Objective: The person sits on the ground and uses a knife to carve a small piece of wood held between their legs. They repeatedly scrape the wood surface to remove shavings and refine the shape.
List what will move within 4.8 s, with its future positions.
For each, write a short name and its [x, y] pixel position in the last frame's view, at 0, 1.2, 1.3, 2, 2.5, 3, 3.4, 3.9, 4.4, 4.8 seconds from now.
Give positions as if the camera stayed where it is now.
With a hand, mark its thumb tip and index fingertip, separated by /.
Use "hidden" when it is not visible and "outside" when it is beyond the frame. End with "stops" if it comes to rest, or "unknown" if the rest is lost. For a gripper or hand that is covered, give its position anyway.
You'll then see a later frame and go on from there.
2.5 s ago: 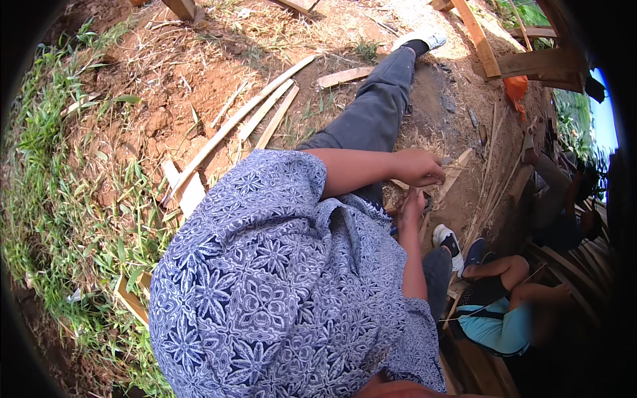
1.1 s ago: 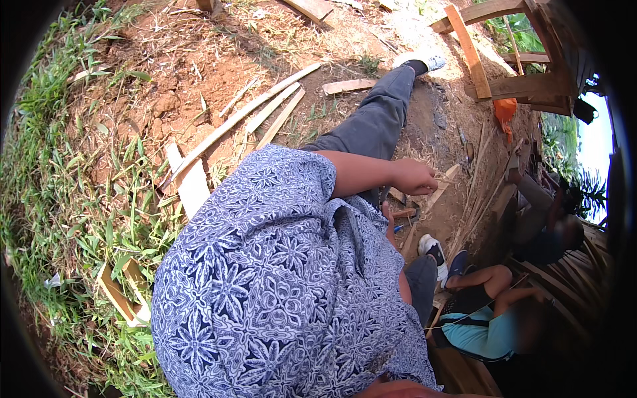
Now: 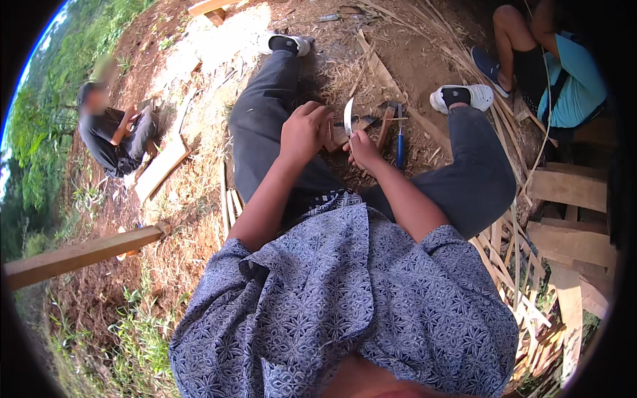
carving knife: [349, 123] [333, 138] [334, 137] [336, 133] [334, 137] [345, 139] [351, 139] [340, 134] stops
thin wooden stick: [331, 130] [343, 132] [343, 132] [345, 133] [345, 133] [355, 134] [356, 132] [351, 129] [351, 128] [346, 124]
left hand: [328, 115]/[329, 111] [318, 129]/[315, 129] [320, 130]/[316, 130] [330, 135]/[328, 135] [331, 135]/[329, 136] [342, 134]/[340, 135] [341, 134]/[338, 136] [334, 129]/[332, 129] [333, 129]/[331, 131] [328, 122]/[324, 124]
right hand: [352, 135]/[348, 135] [339, 149]/[341, 152] [340, 149]/[343, 151] [340, 144]/[342, 145] [340, 146]/[341, 150] [349, 144]/[352, 148] [353, 145]/[355, 149] [344, 143]/[346, 148] stops

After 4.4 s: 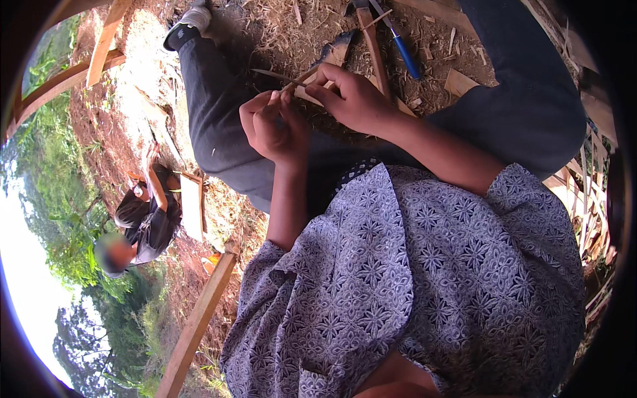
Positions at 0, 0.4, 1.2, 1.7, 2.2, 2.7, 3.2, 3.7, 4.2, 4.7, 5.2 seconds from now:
carving knife: [297, 83] [291, 87] [300, 81] [298, 86] [298, 86] [296, 84] [300, 82] [301, 84] [311, 81] [300, 68] [311, 65]
thin wooden stick: [301, 79] [293, 78] [297, 76] [300, 74] [300, 74] [297, 74] [303, 73] [305, 73] [303, 73] [293, 67] [307, 67]
left hand: [283, 95]/[279, 101] [273, 91]/[269, 98] [282, 81]/[277, 86] [286, 85]/[283, 91] [286, 86]/[282, 88] [283, 83]/[277, 86] [288, 83]/[282, 89] [288, 83]/[282, 85] [287, 82]/[281, 85] [280, 72]/[275, 74] [294, 65]/[288, 70]
right hand: [314, 90]/[321, 89] [302, 96]/[312, 95] [316, 91]/[306, 77] [309, 98]/[310, 88] [309, 93]/[310, 90] [306, 92]/[307, 86] [313, 88]/[316, 84] [314, 94]/[317, 89] [321, 85]/[325, 83] [312, 83]/[303, 67] [321, 74]/[317, 61]

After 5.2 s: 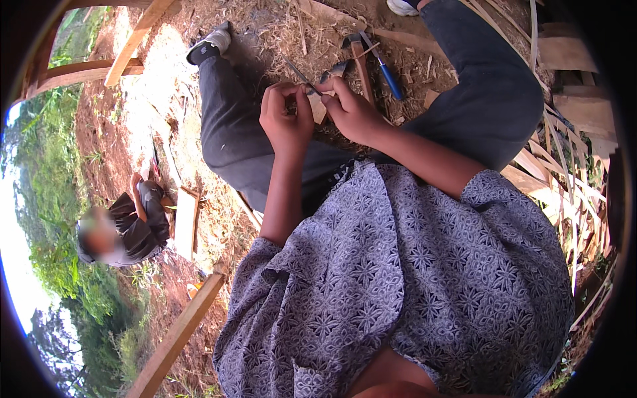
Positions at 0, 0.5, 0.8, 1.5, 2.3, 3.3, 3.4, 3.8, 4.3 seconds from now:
carving knife: [314, 88] [317, 91] [317, 94] [326, 96] [317, 100] [318, 100] [301, 98] [324, 96] [310, 96]
left hand: [301, 85]/[295, 89] [301, 91]/[296, 94] [302, 94]/[296, 97] [301, 98]/[297, 101] [301, 103]/[294, 107] [288, 100]/[282, 103] [289, 102]/[283, 107] [295, 101]/[289, 106] [298, 99]/[293, 103]
right hand: [322, 95]/[319, 85] [329, 102]/[329, 94] [324, 104]/[323, 93] [330, 102]/[333, 98] [323, 106]/[324, 103] [325, 107]/[327, 105] [312, 107]/[311, 102] [327, 99]/[329, 97] [317, 102]/[320, 101]

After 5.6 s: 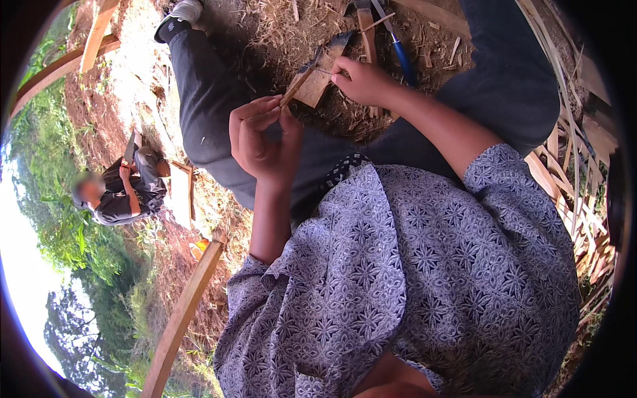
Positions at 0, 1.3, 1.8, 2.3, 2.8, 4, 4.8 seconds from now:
carving knife: [326, 73] [311, 88] [319, 81] [337, 65] [329, 75] [340, 63] [336, 61]
thin wooden stick: [298, 85] [300, 90] [302, 86] [305, 83] [312, 88] [293, 72] [287, 64]
right hand: [333, 76]/[335, 74] [329, 89]/[335, 86] [333, 85]/[343, 82] [343, 66]/[352, 69] [341, 77]/[349, 73] [345, 66]/[354, 68] [342, 64]/[347, 68]

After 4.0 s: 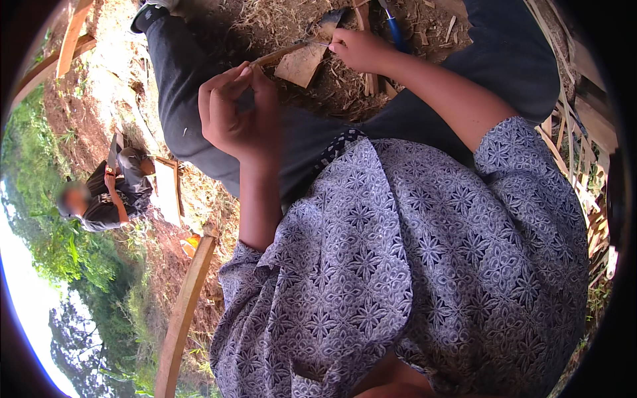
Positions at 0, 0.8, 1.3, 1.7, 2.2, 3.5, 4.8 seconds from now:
carving knife: [324, 44] [319, 42] [302, 49] [320, 43] [287, 77] [338, 55] [321, 41]
thin wooden stick: [278, 54] [270, 46] [280, 57] [296, 56] [288, 68] [293, 54] [275, 53]
left hand: [256, 69]/[250, 72] [240, 56]/[234, 57] [254, 75]/[250, 74] [274, 76]/[271, 71] [266, 91]/[271, 89] [270, 67]/[265, 68] [244, 68]/[237, 68]
right hand: [329, 47]/[338, 49] [326, 45]/[332, 49] [313, 51]/[305, 46] [327, 44]/[327, 43] [301, 77]/[312, 77] [337, 51]/[344, 53] [326, 49]/[327, 53]

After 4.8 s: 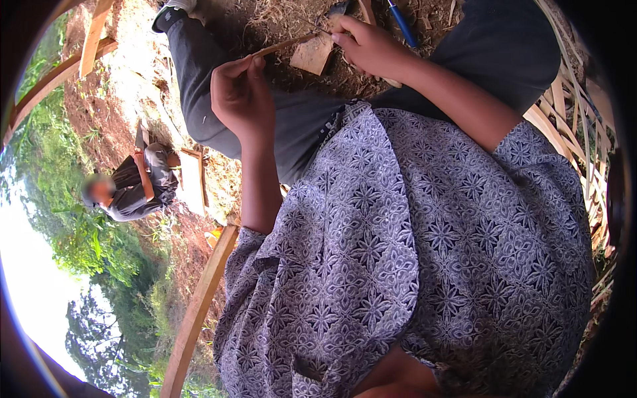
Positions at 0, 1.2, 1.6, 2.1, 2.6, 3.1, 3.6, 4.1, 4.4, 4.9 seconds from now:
carving knife: [330, 33] [298, 44] [317, 40] [332, 45] [292, 54] [338, 36] [280, 48] [329, 43] [320, 38] [343, 42]
thin wooden stick: [285, 45] [273, 46] [282, 47] [288, 47] [284, 51] [287, 43] [283, 53] [284, 45] [285, 45] [301, 43]
left hand: [256, 59]/[250, 59] [243, 60]/[236, 61] [252, 62]/[248, 63] [258, 63]/[254, 60] [266, 66]/[263, 65] [258, 61]/[256, 59] [269, 56]/[267, 55] [255, 59]/[253, 59] [256, 59]/[254, 58] [275, 62]/[275, 60]
right hand: [336, 40]/[338, 44] [318, 46]/[322, 45] [322, 43]/[326, 43] [333, 47]/[337, 49] [306, 60]/[311, 57] [341, 39]/[345, 42] [293, 50]/[296, 51] [332, 44]/[338, 45] [325, 39]/[330, 42] [344, 44]/[351, 49]

